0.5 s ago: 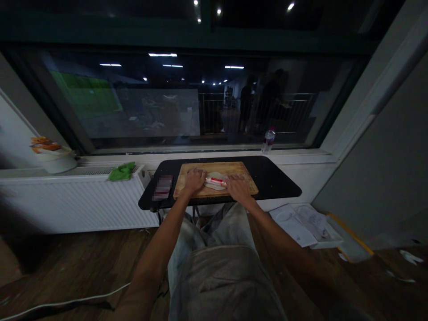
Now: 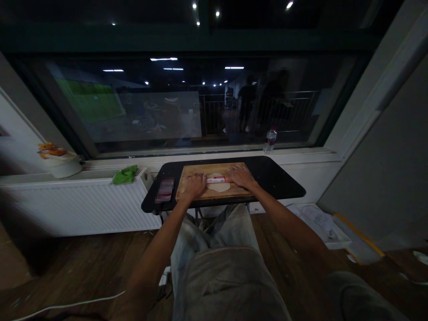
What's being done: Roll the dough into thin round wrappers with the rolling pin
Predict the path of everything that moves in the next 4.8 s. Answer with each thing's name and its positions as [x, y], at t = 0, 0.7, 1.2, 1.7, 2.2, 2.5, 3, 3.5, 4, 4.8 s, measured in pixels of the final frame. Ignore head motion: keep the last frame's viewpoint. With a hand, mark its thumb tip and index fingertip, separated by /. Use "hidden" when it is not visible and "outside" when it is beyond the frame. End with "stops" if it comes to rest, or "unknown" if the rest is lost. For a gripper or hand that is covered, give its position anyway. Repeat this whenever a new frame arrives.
wooden rolling pin with red and white label: [218, 180] [218, 183] [218, 187] [217, 182] [214, 175] [216, 175] [222, 168] [216, 178] stops
left hand: [205, 176]/[204, 176] [204, 180]/[203, 182] [203, 185]/[205, 182] [204, 176]/[203, 174] [199, 165]/[199, 164] [201, 169]/[197, 160] [218, 177]/[216, 175] [204, 170]/[202, 170] [216, 194]/[217, 188] [207, 172]/[208, 172]

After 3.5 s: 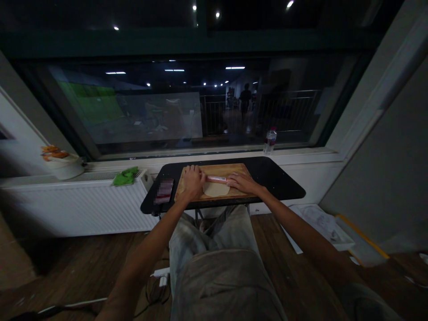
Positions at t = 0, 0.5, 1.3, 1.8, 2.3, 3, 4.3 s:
left hand: [204, 172]/[202, 171] [215, 196]/[217, 189] [207, 174]/[208, 173] [208, 176]/[208, 172] unknown
right hand: [227, 181]/[225, 179] [228, 180]/[226, 179] [226, 172]/[226, 173] [227, 172]/[227, 172] [230, 178]/[228, 175] stops

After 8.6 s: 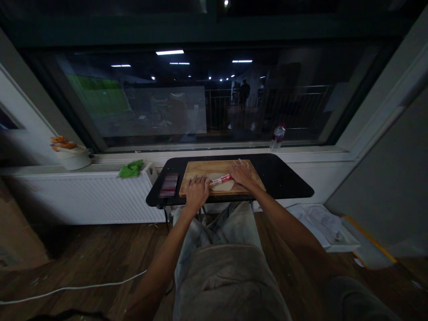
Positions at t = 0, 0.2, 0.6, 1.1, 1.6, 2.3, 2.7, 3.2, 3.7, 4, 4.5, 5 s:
left hand: [207, 180]/[206, 178] [205, 175]/[204, 175] [203, 173]/[202, 174] [202, 172]/[202, 174] [203, 171]/[203, 170] [202, 173]/[202, 174] [203, 174]/[203, 176] [207, 180]/[206, 182] [211, 190]/[211, 183] [213, 195]/[213, 184] [217, 194]/[213, 184] [210, 189]/[211, 188]
right hand: [231, 169]/[229, 168] [230, 170]/[228, 169] [230, 172]/[229, 171] [229, 183]/[233, 183] [225, 194]/[227, 186] [232, 173]/[234, 172] [232, 167]/[231, 168] [232, 167]/[228, 163] [234, 169]/[232, 168] unknown

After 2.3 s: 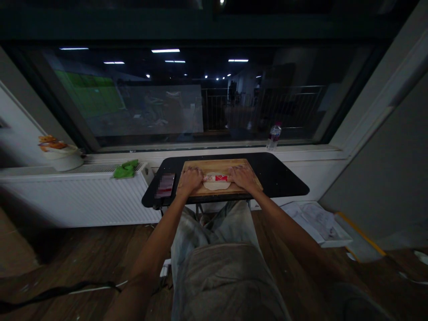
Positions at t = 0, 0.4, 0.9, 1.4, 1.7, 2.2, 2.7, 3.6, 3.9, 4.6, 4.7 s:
left hand: [199, 173]/[199, 173] [200, 174]/[200, 175] [204, 179]/[204, 181] [209, 189]/[208, 183] [211, 195]/[210, 183] [214, 193]/[211, 183] [207, 188]/[209, 187] [204, 177]/[204, 177] [204, 171]/[203, 173] unknown
right hand: [229, 172]/[231, 171] [229, 166]/[229, 167] [229, 166]/[226, 162] [231, 168]/[229, 167] unknown

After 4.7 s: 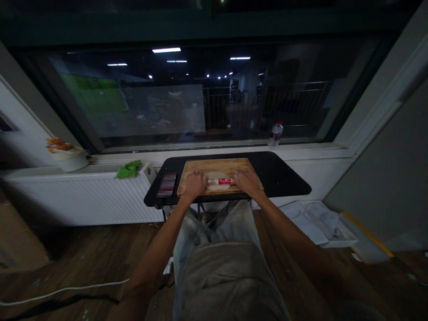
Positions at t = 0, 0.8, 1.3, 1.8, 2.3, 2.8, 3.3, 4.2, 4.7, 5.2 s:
right hand: [235, 174]/[236, 177] [235, 178]/[235, 181] [236, 179]/[235, 181] [235, 176]/[235, 180] [233, 172]/[234, 176] [232, 168]/[234, 171] [232, 167]/[232, 167] [233, 175]/[233, 177] [228, 182]/[226, 177] [226, 184]/[223, 177]

